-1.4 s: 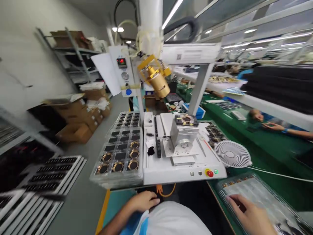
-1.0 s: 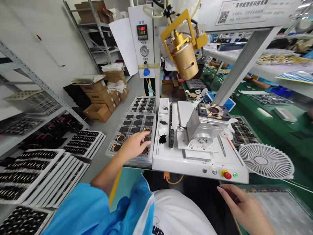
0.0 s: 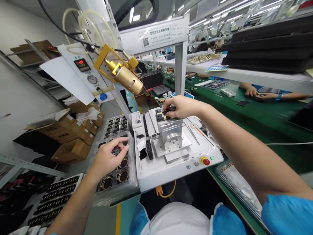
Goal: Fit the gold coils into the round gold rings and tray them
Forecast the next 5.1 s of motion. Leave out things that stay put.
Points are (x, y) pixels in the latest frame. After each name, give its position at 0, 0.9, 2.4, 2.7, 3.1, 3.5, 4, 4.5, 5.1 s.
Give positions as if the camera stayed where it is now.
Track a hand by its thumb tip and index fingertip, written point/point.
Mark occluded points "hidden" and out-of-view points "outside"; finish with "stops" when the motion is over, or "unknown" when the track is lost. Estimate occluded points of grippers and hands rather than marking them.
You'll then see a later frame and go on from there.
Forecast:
round gold ring case: (168, 110) (230, 161) (200, 178) (199, 180) (192, 184) (194, 185) (193, 187) (187, 186) (177, 181)
round gold ring case: (122, 146) (166, 112) (162, 99) stops
black disc with gold coil: hidden (304, 204) (304, 204) (304, 204) (285, 203) (284, 202) (217, 171) (195, 160) (183, 158)
left hand: (128, 146)/(129, 141) (169, 114)/(168, 115) (196, 182)/(195, 171) (197, 184)/(196, 172) (195, 190)/(193, 179) (196, 190)/(194, 180) (196, 203)/(196, 178) (188, 198)/(189, 169) (177, 187)/(179, 164)
right hand: (167, 114)/(164, 112) (230, 165)/(226, 160) (198, 190)/(201, 168) (201, 190)/(204, 174) (301, 220)/(291, 216) (288, 212)/(280, 208) (218, 175)/(216, 162) (194, 166)/(189, 160) (188, 150)/(190, 152)

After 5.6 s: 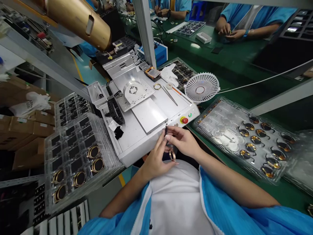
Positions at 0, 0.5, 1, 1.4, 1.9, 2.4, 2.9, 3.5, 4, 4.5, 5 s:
round gold ring case: (172, 155) (176, 155) (167, 148) (166, 145) (168, 145) (168, 144) (170, 144) (161, 143) (159, 143) (168, 146) hidden
black disc with gold coil: (166, 131) (177, 134) (178, 135) (168, 144) (170, 143) (170, 142) (171, 143) (164, 143) (159, 144) (168, 147) hidden
left hand: (177, 166)/(169, 135) (178, 168)/(175, 142) (170, 160)/(163, 137) (168, 156)/(162, 139) (170, 157)/(161, 139) (167, 155)/(159, 139) (171, 153)/(163, 139) (163, 151)/(153, 132) (168, 150)/(153, 130) (173, 153)/(160, 133) (177, 155)/(176, 147)
right hand: (165, 136)/(164, 129) (171, 137)/(172, 135) (172, 138)/(177, 137) (164, 149)/(172, 142) (164, 147)/(170, 140) (161, 147)/(169, 139) (162, 147)/(173, 146) (163, 113)/(171, 117) (158, 144)/(167, 145) (164, 146)/(169, 144) (288, 180)/(300, 190)

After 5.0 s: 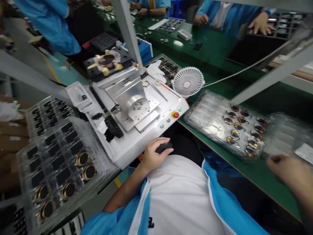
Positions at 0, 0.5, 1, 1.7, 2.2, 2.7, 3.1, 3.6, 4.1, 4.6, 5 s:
round gold ring case: (106, 61) (106, 61) (106, 61) (104, 38) (191, 104) (182, 123) (181, 124) (169, 139) (163, 144) (172, 150) (165, 154)
round gold ring case: (82, 159) (82, 159) (82, 162) (42, 115) (103, 51) (105, 57) (94, 40) stops
black disc with gold coil: (228, 121) (228, 121) (228, 121) (228, 121) (228, 121) (228, 121) (228, 121) (228, 121) (228, 118) (196, 123) (167, 133)
left hand: (172, 149)/(170, 142) (118, 161)/(113, 151) (82, 169)/(86, 160) (62, 110)/(51, 83) (104, 34)/(108, 49) (124, 100)/(115, 66) (153, 162)/(153, 144) (167, 142)/(165, 133) (164, 145)/(161, 138) (175, 159)/(172, 138) (168, 166)/(164, 136)

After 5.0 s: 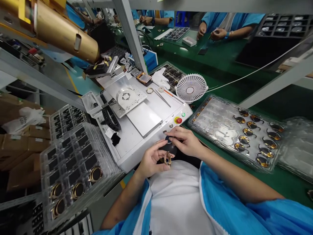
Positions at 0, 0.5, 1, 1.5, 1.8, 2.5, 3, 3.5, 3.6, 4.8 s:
round gold ring case: (167, 160) (163, 162) (157, 153) (171, 157) (169, 158) (160, 151) (160, 150) (160, 151) (161, 152) (159, 148)
black disc with gold coil: (169, 139) (168, 145) (160, 139) (161, 133) (165, 136) (167, 142) (161, 149) (161, 150) (162, 150) hidden
left hand: (170, 172)/(167, 142) (162, 170)/(166, 144) (155, 158)/(158, 140) (174, 166)/(165, 140) (173, 170)/(165, 142) (162, 158)/(157, 143) (164, 159)/(155, 144) (165, 160)/(156, 145) (165, 160)/(156, 144) (163, 154)/(153, 138)
right hand: (171, 138)/(163, 136) (172, 142)/(164, 144) (160, 119)/(162, 119) (160, 138)/(159, 134) (163, 136)/(164, 136) (165, 145)/(169, 142) (160, 153)/(165, 145) (160, 152)/(165, 144) (160, 152)/(165, 144) (157, 116)/(165, 119)

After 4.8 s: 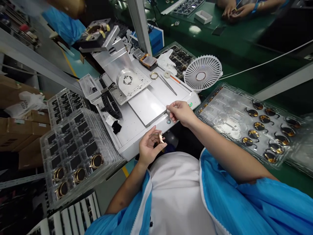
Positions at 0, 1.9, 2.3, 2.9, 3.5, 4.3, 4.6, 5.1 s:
round gold ring case: (95, 29) (95, 29) (95, 29) (116, 49) (208, 107) (204, 126) (196, 123) (188, 121)
round gold ring case: (96, 161) (96, 161) (96, 163) (97, 163) (88, 162) (108, 54) (113, 53) (118, 56)
left hand: (166, 145)/(155, 127) (128, 161)/(124, 147) (98, 169)/(100, 158) (96, 166)/(101, 164) (87, 166)/(93, 165) (102, 33)/(110, 48) (110, 55)/(120, 57) (140, 86)/(119, 46)

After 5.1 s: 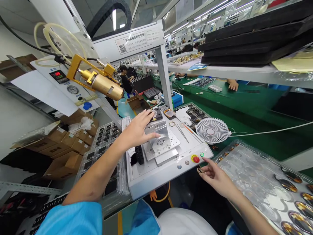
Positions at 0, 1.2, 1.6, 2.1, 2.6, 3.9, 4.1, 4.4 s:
round gold ring case: (201, 171) (189, 180) (181, 186) (183, 190) (179, 198) (183, 197) (180, 195) (180, 194)
round gold ring case: (152, 114) (145, 103) stops
black disc with gold coil: hidden (289, 179) (287, 179) (252, 171) (185, 172) (177, 162) (177, 164) (180, 168)
left hand: (161, 135)/(154, 112) (187, 183)/(187, 172) (182, 188)/(182, 178) (187, 197)/(187, 181) (178, 212)/(184, 177) (186, 213)/(182, 176) (184, 211)/(179, 175) (184, 209)/(183, 179)
right hand: (199, 171)/(199, 159) (186, 191)/(191, 171) (275, 176)/(281, 180) (250, 175)/(250, 165) (188, 175)/(179, 169) (176, 167)/(176, 164) (178, 168)/(179, 169) (177, 174)/(180, 171)

